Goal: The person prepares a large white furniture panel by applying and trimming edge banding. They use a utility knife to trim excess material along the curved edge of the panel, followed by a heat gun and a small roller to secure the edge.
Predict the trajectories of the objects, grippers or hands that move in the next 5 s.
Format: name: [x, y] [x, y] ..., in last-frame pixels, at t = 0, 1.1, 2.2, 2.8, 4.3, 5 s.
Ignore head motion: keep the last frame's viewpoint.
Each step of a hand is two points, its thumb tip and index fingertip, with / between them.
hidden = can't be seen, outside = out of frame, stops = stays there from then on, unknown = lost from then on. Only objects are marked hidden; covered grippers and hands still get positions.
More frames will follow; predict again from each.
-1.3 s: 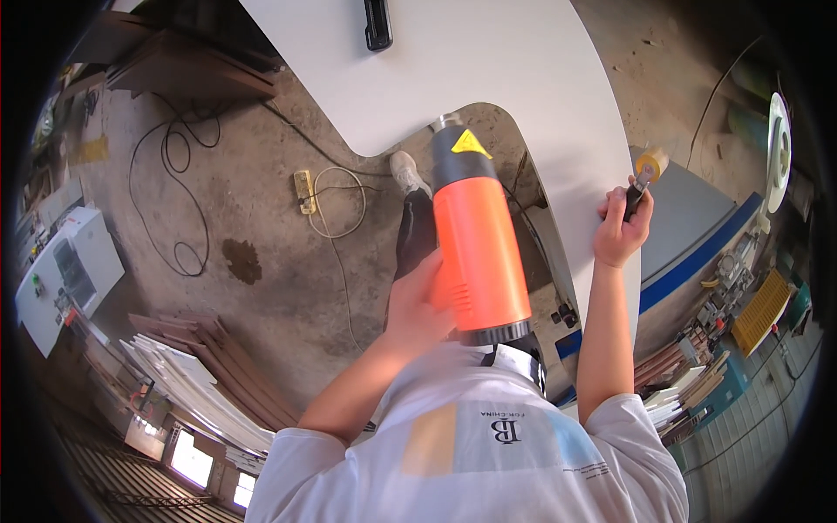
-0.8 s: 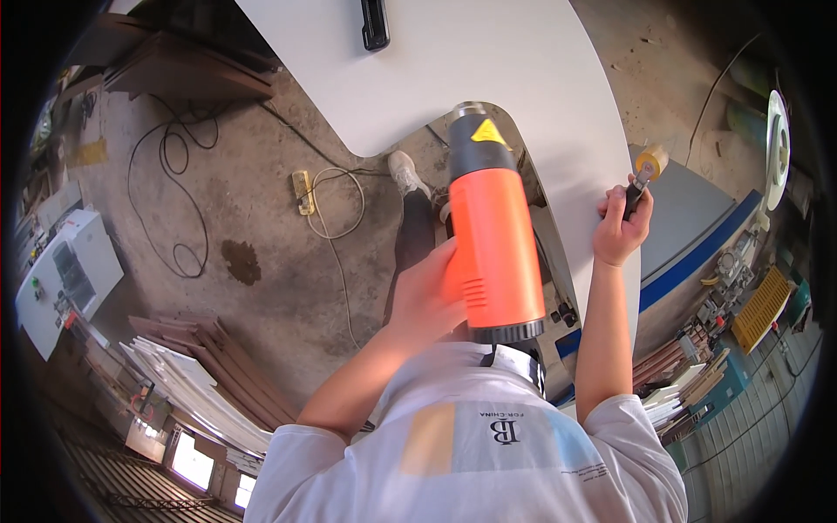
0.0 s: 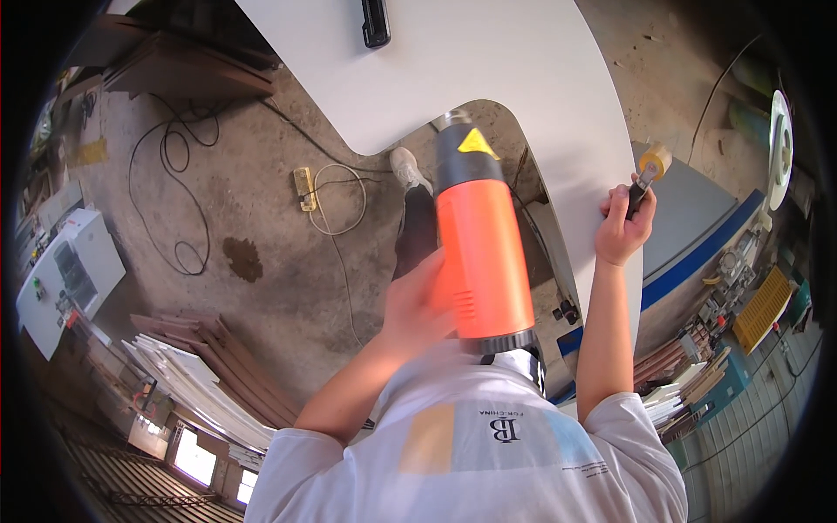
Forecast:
orange heat gun: [480, 241] [491, 238] [331, 142] outside stops
small hand roller with black handle: [647, 177] [644, 176] [596, 172] [445, 149] [438, 152] [416, 169]
left hand: [477, 304]/[461, 244] [477, 300]/[464, 243] [341, 217]/[304, 173] outside [365, 130]/[368, 131] [365, 129]/[369, 130]
right hand: [621, 186]/[630, 176] [621, 186]/[629, 175] [579, 194]/[586, 176] [440, 170]/[434, 158] [431, 173]/[432, 160] [413, 186]/[417, 174]

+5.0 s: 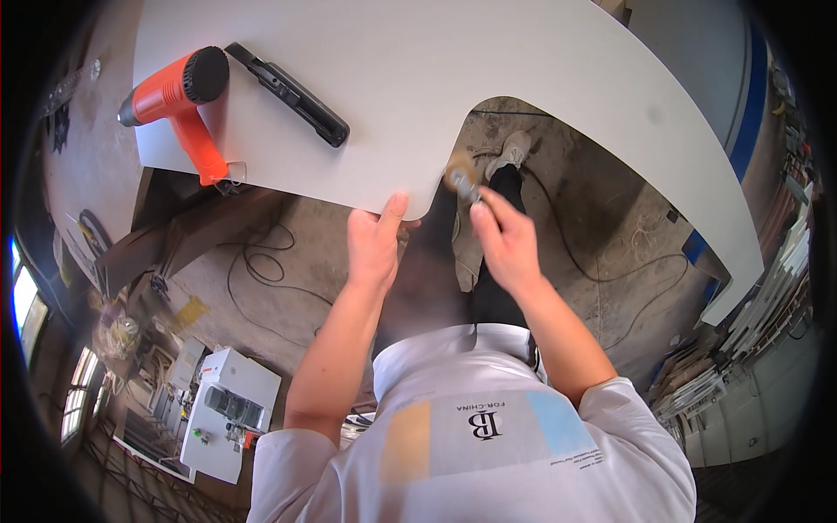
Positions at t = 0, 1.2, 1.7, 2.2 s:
small hand roller with black handle: [467, 187] [468, 180] [470, 176] [486, 141]
right hand: [474, 206]/[472, 189] [484, 195]/[478, 182] [483, 197]/[479, 186] [496, 168]/[489, 160]

